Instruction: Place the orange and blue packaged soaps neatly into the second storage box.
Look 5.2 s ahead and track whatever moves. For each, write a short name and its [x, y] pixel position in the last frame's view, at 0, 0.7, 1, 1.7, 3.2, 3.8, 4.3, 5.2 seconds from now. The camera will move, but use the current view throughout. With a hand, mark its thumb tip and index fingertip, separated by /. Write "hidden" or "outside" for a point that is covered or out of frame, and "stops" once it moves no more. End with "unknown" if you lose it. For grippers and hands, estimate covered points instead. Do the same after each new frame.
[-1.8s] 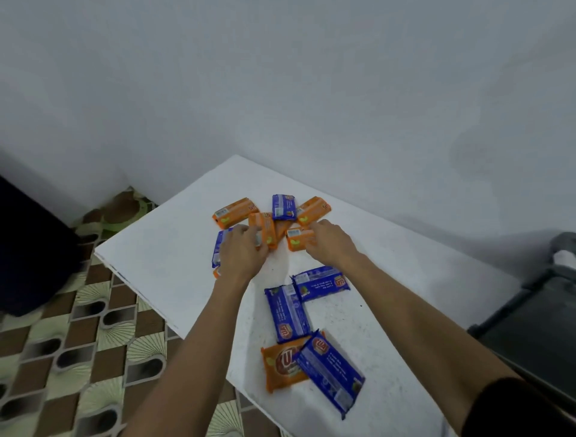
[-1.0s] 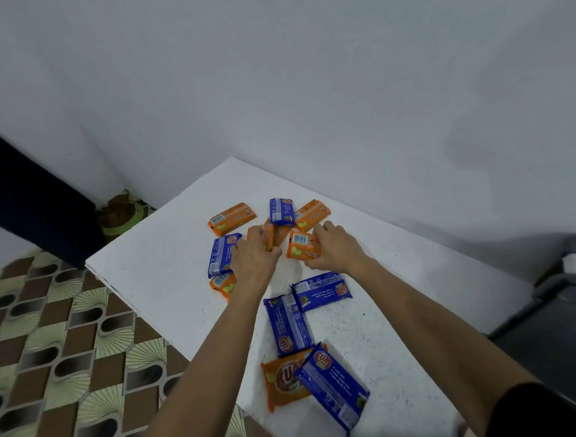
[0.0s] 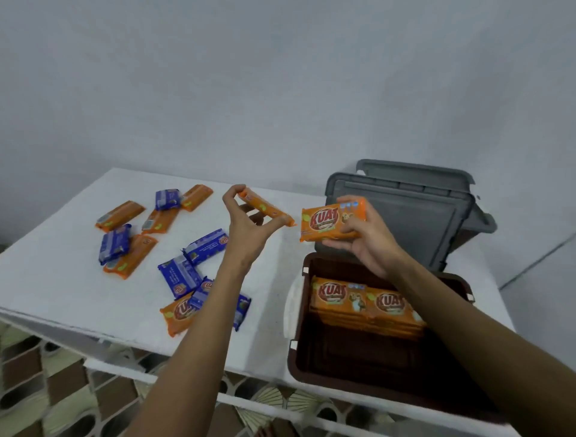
orange packaged soap: [332, 220] [353, 291] [339, 286] stops
orange packaged soap: [265, 206] [323, 250] [320, 254] [329, 258] [413, 306] [404, 309] stops
left hand: [290, 216]/[248, 186] [327, 254]/[304, 240] [325, 256]/[305, 244] [330, 261]/[311, 250] [331, 261]/[330, 254] [330, 264]/[330, 253] [318, 263]/[325, 252] [138, 260]/[135, 251]
right hand: [338, 229]/[334, 203] [368, 288]/[356, 274] [354, 293]/[345, 273] [352, 298]/[348, 278] [418, 291]/[416, 280] [412, 297]/[408, 285] [396, 273]/[397, 271] [203, 225]/[207, 215]

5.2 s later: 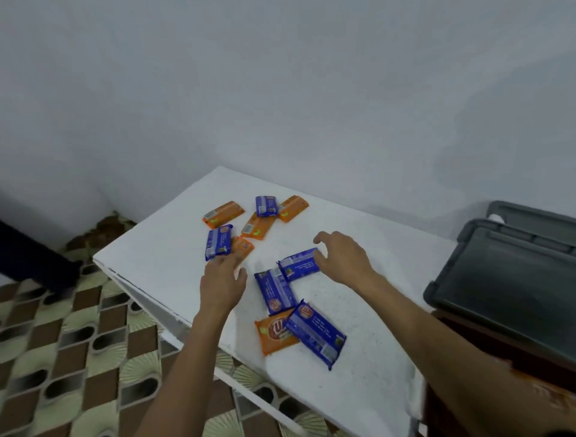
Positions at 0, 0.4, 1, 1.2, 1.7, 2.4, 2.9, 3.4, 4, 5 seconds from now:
orange packaged soap: [239, 250] [235, 253] [243, 249] [259, 238] [308, 245] [444, 283] [490, 319] [490, 335] [491, 337] [497, 340]
blue packaged soap: [301, 263] [291, 267] [301, 251] [316, 246] [369, 257] [554, 347] outside outside outside outside
left hand: [243, 267]/[240, 256] [235, 265]/[219, 249] [250, 254]/[232, 248] [257, 242]/[253, 233] [306, 250]/[299, 233] [458, 294]/[424, 241] [501, 319]/[470, 276] [495, 334]/[472, 292] [494, 334]/[469, 292] [498, 334]/[472, 295]
right hand: [313, 248]/[316, 236] [285, 278]/[282, 256] [298, 270]/[296, 238] [314, 255]/[314, 231] [380, 248]/[384, 238] [571, 335]/[555, 312] outside outside outside outside

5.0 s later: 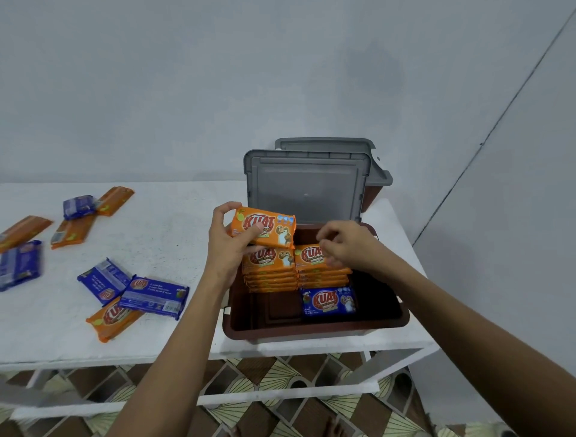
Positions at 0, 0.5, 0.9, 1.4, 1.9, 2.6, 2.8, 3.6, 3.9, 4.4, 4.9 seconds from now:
orange packaged soap: [264, 227] [268, 229] [278, 247] [278, 296] [274, 303] stops
orange packaged soap: [113, 318] [113, 318] [113, 318] [113, 318] [113, 318] [113, 318] [113, 318] [113, 318] [113, 318] [122, 308] [125, 308]
left hand: [260, 222]/[241, 203] [262, 223]/[243, 207] [251, 216]/[249, 217] [251, 231]/[252, 226] [251, 234]/[252, 230] [251, 234]/[252, 231] [251, 235]/[253, 232] [249, 237]/[251, 233] [197, 242]/[207, 236] [134, 310]/[118, 295] [137, 317]/[108, 293]
right hand: [320, 239]/[317, 237] [282, 236]/[279, 214] [295, 245]/[288, 228] [288, 297]/[276, 282] [290, 307]/[281, 291] [331, 302]/[313, 294] [337, 307]/[316, 300] [308, 281]/[290, 278] [241, 239]/[226, 237] [137, 299]/[131, 271] [137, 318]/[121, 276]

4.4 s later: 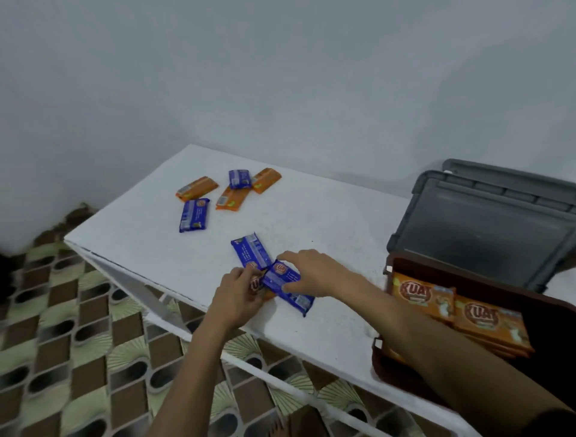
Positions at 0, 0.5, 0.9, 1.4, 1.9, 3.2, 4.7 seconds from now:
orange packaged soap: [260, 285] [260, 285] [276, 266] [352, 243] [433, 267] [438, 273] [445, 278]
blue packaged soap: [288, 287] [284, 284] [316, 259] [402, 260] [478, 298] [498, 349] [491, 381]
left hand: [273, 293]/[261, 272] [272, 299]/[253, 266] [277, 287]/[271, 253] [347, 264]/[345, 224] [423, 285]/[424, 245] [427, 291]/[431, 248] [433, 295]/[439, 253]
right hand: [282, 286]/[279, 256] [274, 301]/[269, 257] [315, 266]/[309, 234] [420, 254]/[424, 239] [499, 307]/[491, 292] [523, 353]/[514, 333] [493, 300]/[490, 285]

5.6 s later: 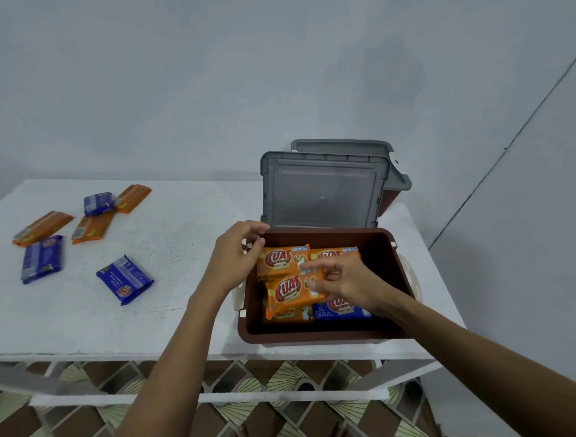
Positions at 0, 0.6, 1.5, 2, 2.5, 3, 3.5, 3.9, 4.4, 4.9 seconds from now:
orange packaged soap: [295, 290] [289, 301] stops
orange packaged soap: [132, 197] [132, 197] [132, 197] [132, 197] [132, 197] [122, 202] [125, 203] [148, 193] [187, 175] [282, 199]
blue packaged soap: [99, 204] [99, 204] [99, 204] [99, 204] [99, 204] [96, 200] [97, 202] [95, 197] [145, 192] [226, 204]
left hand: [262, 237]/[268, 226] [263, 247]/[268, 234] [263, 251]/[267, 242] [173, 236]/[177, 230] [94, 238]/[84, 232] [108, 208]/[95, 197] [108, 206]/[93, 200] [94, 199]/[84, 200] [122, 186]/[126, 190] [214, 204]/[211, 193]
right hand: [312, 283]/[300, 267] [305, 299]/[304, 290] [307, 274]/[298, 271] [212, 208]/[206, 208] [128, 195]/[128, 187] [109, 209]/[116, 193] [119, 212]/[121, 201] [129, 182]/[129, 182] [191, 163]/[187, 158] [289, 190]/[287, 183]

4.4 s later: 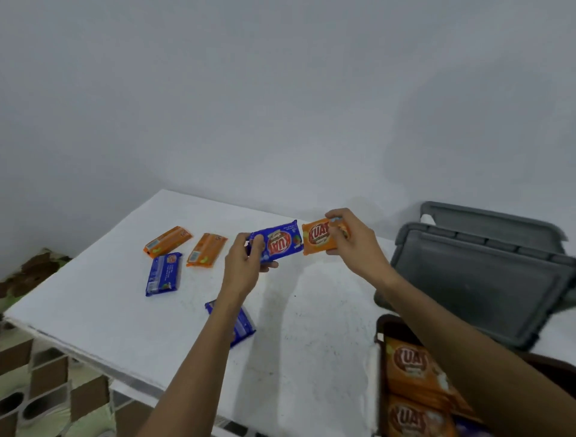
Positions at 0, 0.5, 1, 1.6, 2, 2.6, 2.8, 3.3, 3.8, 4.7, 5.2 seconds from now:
orange packaged soap: [324, 234] [455, 307] [479, 417] outside [428, 436] outside stops
blue packaged soap: [275, 241] [373, 287] [415, 320] [407, 333] [407, 337] [447, 358] [468, 369] [532, 430] outside outside outside
left hand: [261, 234]/[259, 236] [360, 285]/[354, 267] [400, 319]/[386, 296] [410, 338]/[381, 282] [412, 341]/[379, 283] [423, 331]/[398, 313] [437, 340]/[414, 331] [434, 353]/[421, 346] [425, 363]/[420, 357] [424, 362]/[416, 355] [338, 332]/[338, 315]
right hand: [332, 224]/[327, 216] [471, 299]/[467, 287] [499, 416]/[484, 384] outside/[442, 418] outside/[432, 405] [479, 379]/[480, 366] [486, 376]/[494, 358] [550, 421]/[536, 382] outside/[535, 435] outside/[508, 422] [397, 320]/[389, 310]

